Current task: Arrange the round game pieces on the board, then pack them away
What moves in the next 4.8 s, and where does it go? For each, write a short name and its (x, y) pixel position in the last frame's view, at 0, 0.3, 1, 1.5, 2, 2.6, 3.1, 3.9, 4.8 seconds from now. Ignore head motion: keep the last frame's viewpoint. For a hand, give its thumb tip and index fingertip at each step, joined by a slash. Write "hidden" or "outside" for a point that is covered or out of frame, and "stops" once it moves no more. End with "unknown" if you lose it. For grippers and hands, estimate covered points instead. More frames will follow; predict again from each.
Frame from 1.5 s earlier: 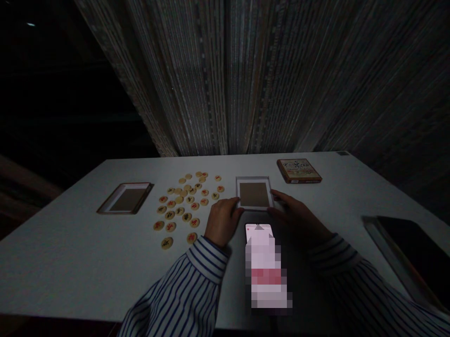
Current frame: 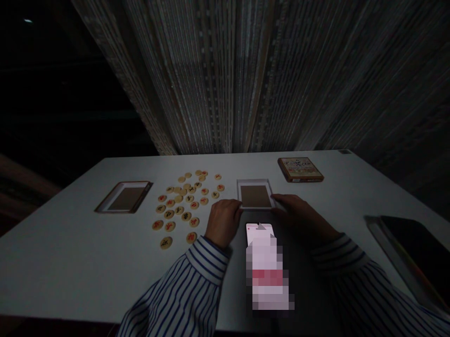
round wooden Chinese chess piece: (215, 195) (215, 195) (215, 195) (215, 195) (215, 195) hidden hidden hidden (218, 182)
left hand: (240, 210)/(243, 206) (239, 211)/(244, 206) (225, 197)/(226, 191) (184, 198)/(187, 196) (177, 205)/(182, 202) (212, 171)/(213, 172) (216, 195)/(210, 193) (217, 196)/(212, 194) (217, 185)/(215, 183)
right hand: (274, 210)/(269, 196) (273, 210)/(269, 197) (282, 196)/(278, 188) (280, 198)/(275, 192) (269, 201)/(265, 195) (248, 159)/(245, 161) (241, 180)/(241, 183) (240, 181)/(240, 183) (242, 177)/(242, 176)

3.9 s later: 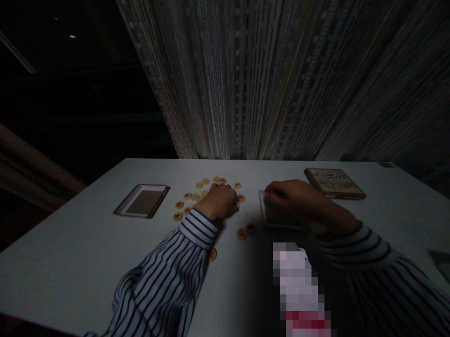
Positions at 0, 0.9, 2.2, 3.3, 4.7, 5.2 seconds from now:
round wooden Chinese chess piece: hidden (242, 193) (283, 215) (292, 222) hidden hidden
left hand: (238, 208)/(232, 205) (241, 196)/(238, 194) (296, 219)/(284, 210) (287, 217)/(292, 216) (277, 236)/(285, 235) (277, 234)/(284, 236)
right hand: (267, 194)/(265, 195) (272, 190)/(268, 188) (313, 216)/(304, 213) (297, 228)/(288, 218) (303, 224)/(297, 221) (304, 226)/(298, 228)

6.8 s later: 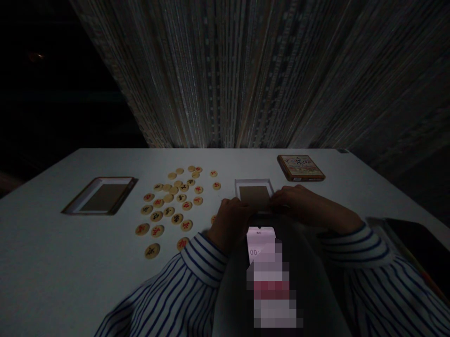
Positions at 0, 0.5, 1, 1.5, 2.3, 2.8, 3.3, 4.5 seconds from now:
left hand: (250, 217)/(255, 217) (250, 218)/(255, 217) (253, 217)/(254, 219) (247, 203)/(246, 203) (248, 206)/(248, 206) (242, 214)/(245, 211) (161, 234)/(167, 227) (156, 257)/(149, 246)
right hand: (277, 208)/(273, 214) (280, 208)/(274, 215) (277, 197)/(270, 198) (278, 198)/(275, 192) (284, 196)/(277, 188) (285, 191)/(277, 186) (277, 192)/(269, 186) (176, 249)/(182, 246)

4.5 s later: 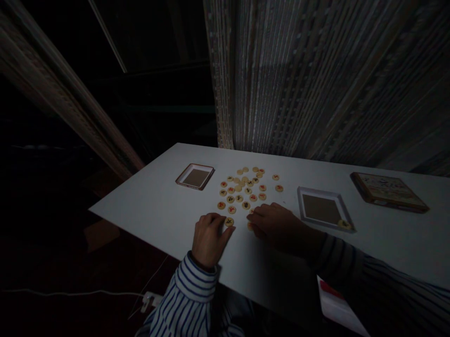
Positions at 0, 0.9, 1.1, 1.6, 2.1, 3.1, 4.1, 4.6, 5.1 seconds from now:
round wooden Chinese chess piece: (229, 222) (232, 223) (235, 223) (257, 226) (287, 229) (329, 212) (336, 209) (341, 210) (342, 205)
left hand: (232, 227)/(227, 219) (233, 228)/(231, 219) (236, 228)/(234, 218) (257, 232)/(257, 223) (286, 236)/(288, 223) (329, 219)/(329, 207) (331, 214)/(334, 205) (335, 215)/(342, 206) (341, 207)/(338, 204)
right hand: (252, 225)/(253, 226) (253, 226)/(253, 227) (259, 227)/(256, 226) (283, 228)/(274, 221) (315, 227)/(301, 218) (354, 216)/(340, 210) (349, 208)/(339, 210) (348, 209)/(338, 207) (351, 206)/(340, 202)

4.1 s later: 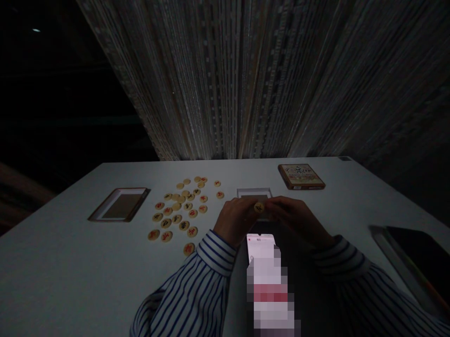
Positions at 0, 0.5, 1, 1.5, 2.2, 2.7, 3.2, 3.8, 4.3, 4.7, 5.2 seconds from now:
left hand: (258, 213)/(260, 203) (259, 214)/(264, 203) (261, 205)/(260, 202) (258, 205)/(262, 200) (257, 206)/(262, 203) (246, 204)/(249, 202) (241, 205)/(243, 204) stops
right hand: (266, 205)/(262, 207) (265, 206)/(261, 205) (266, 203)/(261, 200) (264, 208)/(256, 199) (263, 213)/(252, 204) (264, 207)/(260, 201) (266, 213)/(267, 215) (266, 215)/(267, 218) (267, 214)/(260, 217) stops

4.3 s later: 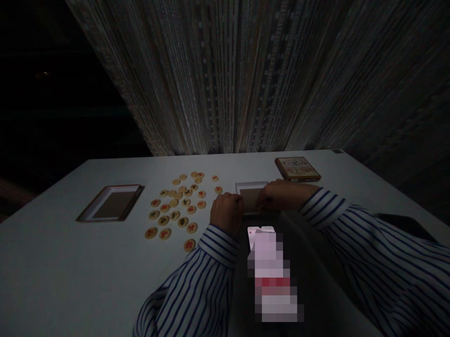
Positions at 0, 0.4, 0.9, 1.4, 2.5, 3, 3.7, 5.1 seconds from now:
left hand: (239, 201)/(242, 200) (239, 201)/(241, 200) (238, 201)/(241, 200) (239, 201)/(241, 200) (238, 203)/(238, 198) (238, 204)/(238, 198) (238, 199)/(239, 196) (167, 198)/(171, 193)
right hand: (267, 207)/(259, 210) (268, 207)/(260, 210) (268, 208)/(261, 210) (268, 207)/(260, 209) (277, 198)/(273, 193) (277, 199)/(271, 195) (280, 193)/(274, 190) (217, 190)/(213, 191)

